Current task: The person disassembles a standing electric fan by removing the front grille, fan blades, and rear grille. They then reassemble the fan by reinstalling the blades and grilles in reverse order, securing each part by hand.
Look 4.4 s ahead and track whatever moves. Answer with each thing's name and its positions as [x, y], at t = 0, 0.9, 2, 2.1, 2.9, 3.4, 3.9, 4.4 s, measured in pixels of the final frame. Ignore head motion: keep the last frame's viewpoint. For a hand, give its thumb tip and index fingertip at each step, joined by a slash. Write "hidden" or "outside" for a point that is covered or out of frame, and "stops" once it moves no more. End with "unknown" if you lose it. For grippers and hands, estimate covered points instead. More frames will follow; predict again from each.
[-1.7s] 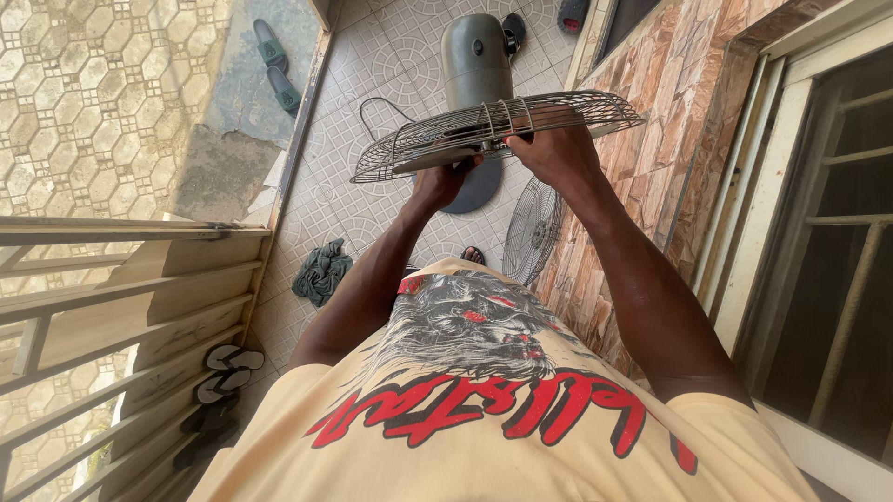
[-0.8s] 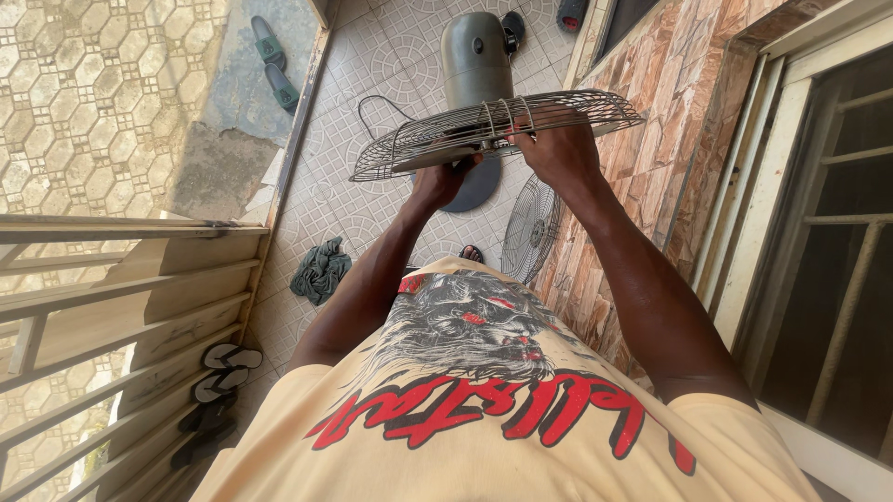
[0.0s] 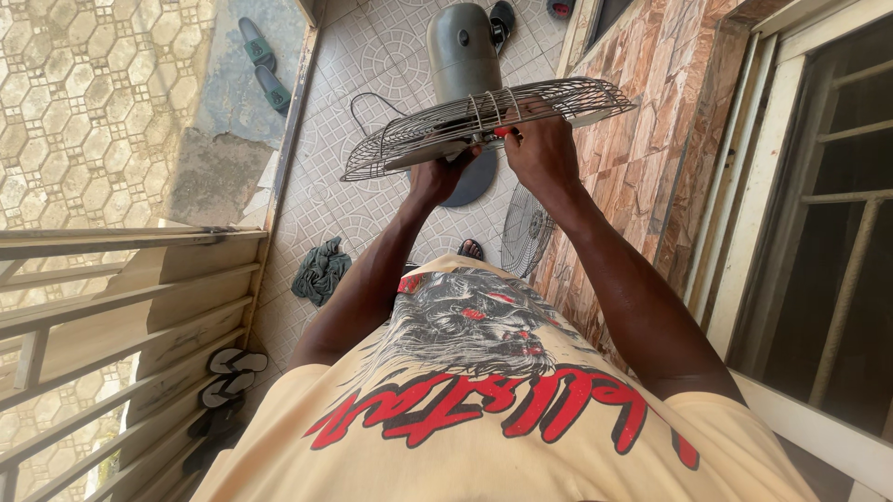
grey four-blade fan propeller: [474, 141] [478, 143] [467, 137] [467, 137] [474, 135] [490, 142] stops
red-handled screwdriver: [504, 132] [499, 139] hidden hidden [544, 186] [510, 186] [521, 185] [518, 186]
right hand: [508, 128]/[508, 121] [513, 141]/[500, 136] [499, 102]/[500, 77] [492, 102]/[502, 82] [501, 182]/[521, 177] [480, 162]/[489, 158] [488, 155]/[496, 149] [489, 157]/[496, 151]

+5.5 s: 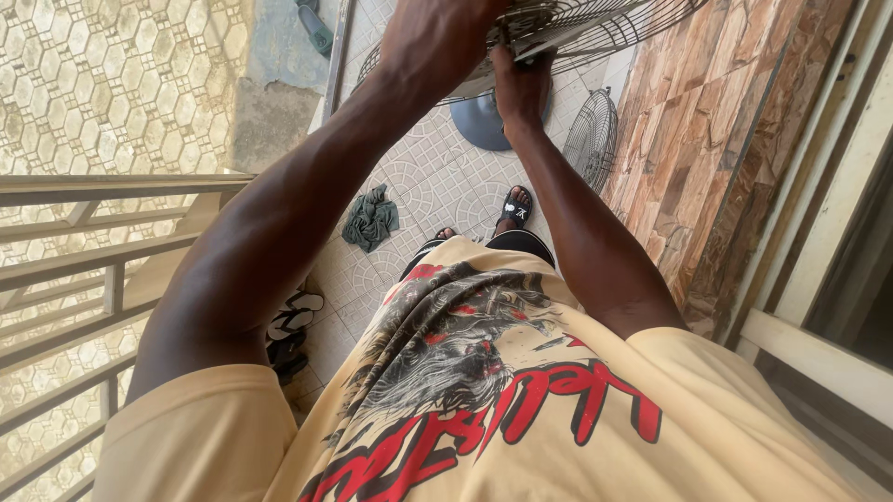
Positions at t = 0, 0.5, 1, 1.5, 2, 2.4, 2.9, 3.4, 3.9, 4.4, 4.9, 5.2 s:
grey standing fan with rear wire grille: [537, 14] [517, 27] [496, 40] outside stops
grey four-blade fan propeller: [527, 45] [495, 152] [491, 115] [459, 157] [448, 278] [615, 206] outside outside outside outside outside outside
red-handled screwdriver: hidden hidden hidden [500, 193] [538, 228] [620, 231] [742, 235] [892, 240] hidden hidden hidden hidden
right hand: [495, 55]/[529, 41] [529, 113]/[552, 116] [502, 103]/[530, 101] [494, 136]/[526, 125] [541, 191]/[597, 171] [564, 193]/[641, 155] [725, 126]/[798, 81] outside [841, 117]/[877, 108] outside outside outside

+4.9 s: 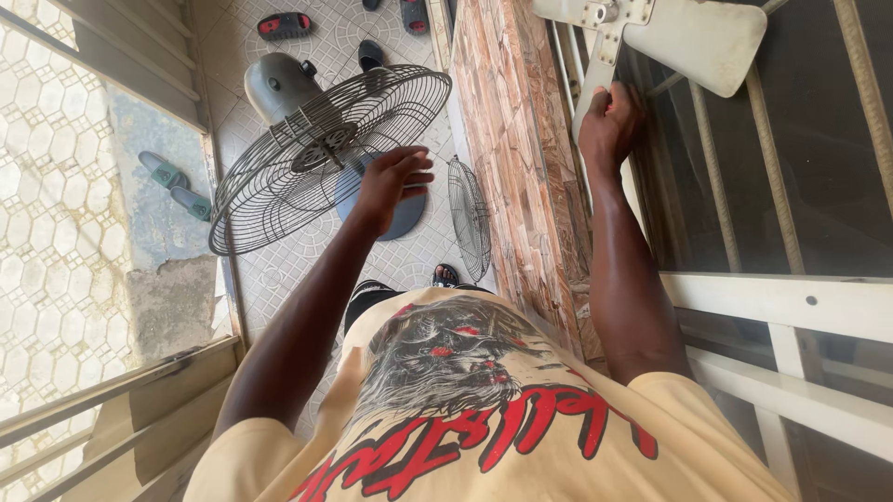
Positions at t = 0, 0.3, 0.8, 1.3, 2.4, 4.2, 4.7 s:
grey standing fan with rear wire grille: [310, 125] [310, 125] [310, 125] [310, 125] [313, 134] [280, 111] [273, 120]
grey four-blade fan propeller: [608, 14] [614, 31] [612, 63] [590, 127] stops
red-handled screwdriver: hidden hidden hidden [622, 135] [372, 151] [391, 213] [314, 255]
left hand: [417, 155]/[425, 151] [342, 198]/[353, 193] [253, 266]/[268, 260] [260, 265]/[274, 257] [255, 184]/[243, 151] unknown
right hand: [602, 86]/[604, 100] [604, 82]/[600, 91] [610, 82]/[615, 88] [598, 141]/[619, 115] [367, 166]/[365, 160] [382, 217]/[388, 191] [302, 254]/[319, 225]

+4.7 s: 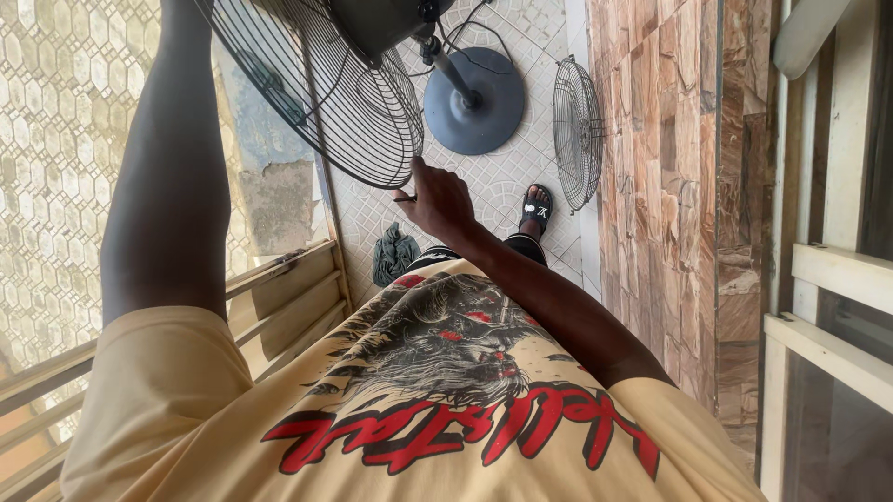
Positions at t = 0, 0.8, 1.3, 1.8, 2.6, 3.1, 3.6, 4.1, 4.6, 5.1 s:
grey standing fan with rear wire grille: [366, 35] [369, 15] [369, 15] [388, 24] [377, 18] [374, 9] [372, 18] [368, 12] [374, 2] outside
red-handled screwdriver: [409, 198] [458, 141] [474, 106] [465, 81] [455, 72] [445, 70] [444, 67] [457, 69] [529, 100] [566, 68]
right hand: [396, 196]/[414, 165] [444, 153]/[445, 131] [466, 118]/[466, 95] [466, 90]/[461, 69] [458, 77]/[450, 64] [448, 69]/[437, 69] [445, 68]/[439, 59] [459, 70]/[455, 64] [523, 120]/[521, 113] [560, 76]/[559, 69]

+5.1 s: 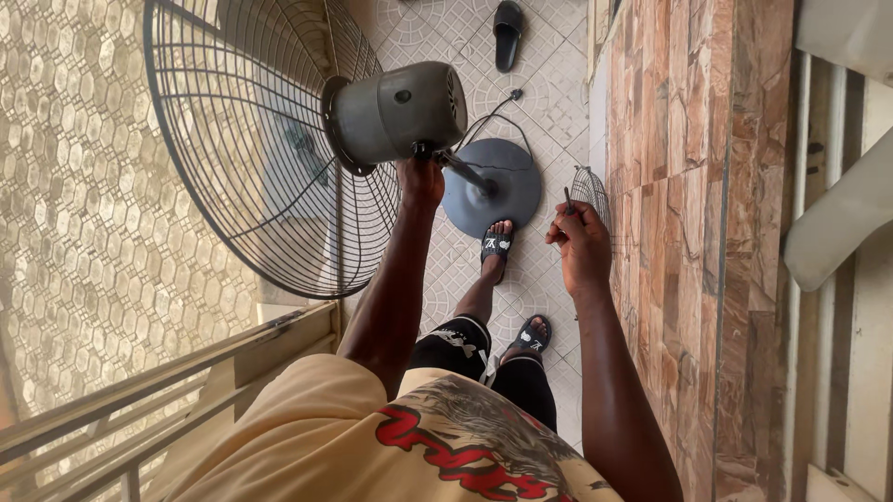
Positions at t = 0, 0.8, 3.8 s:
grey standing fan with rear wire grille: [370, 123] [313, 73] outside
red-handled screwdriver: [569, 206] [563, 182] outside
left hand: [424, 138]/[416, 125] [401, 93]/[391, 85] outside
right hand: [563, 213]/[562, 206] [555, 194]/[552, 185] [242, 11]/outside

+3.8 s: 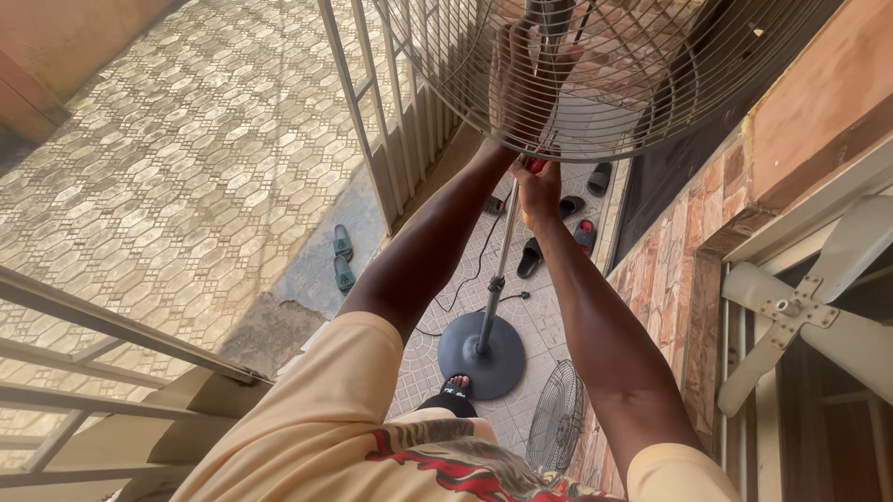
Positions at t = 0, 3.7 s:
grey standing fan with rear wire grille: [551, 49] [528, 155]
left hand: [571, 59]/[541, 29] [551, 136]/[552, 127]
right hand: [509, 158]/[526, 146] [511, 130]/[527, 121]

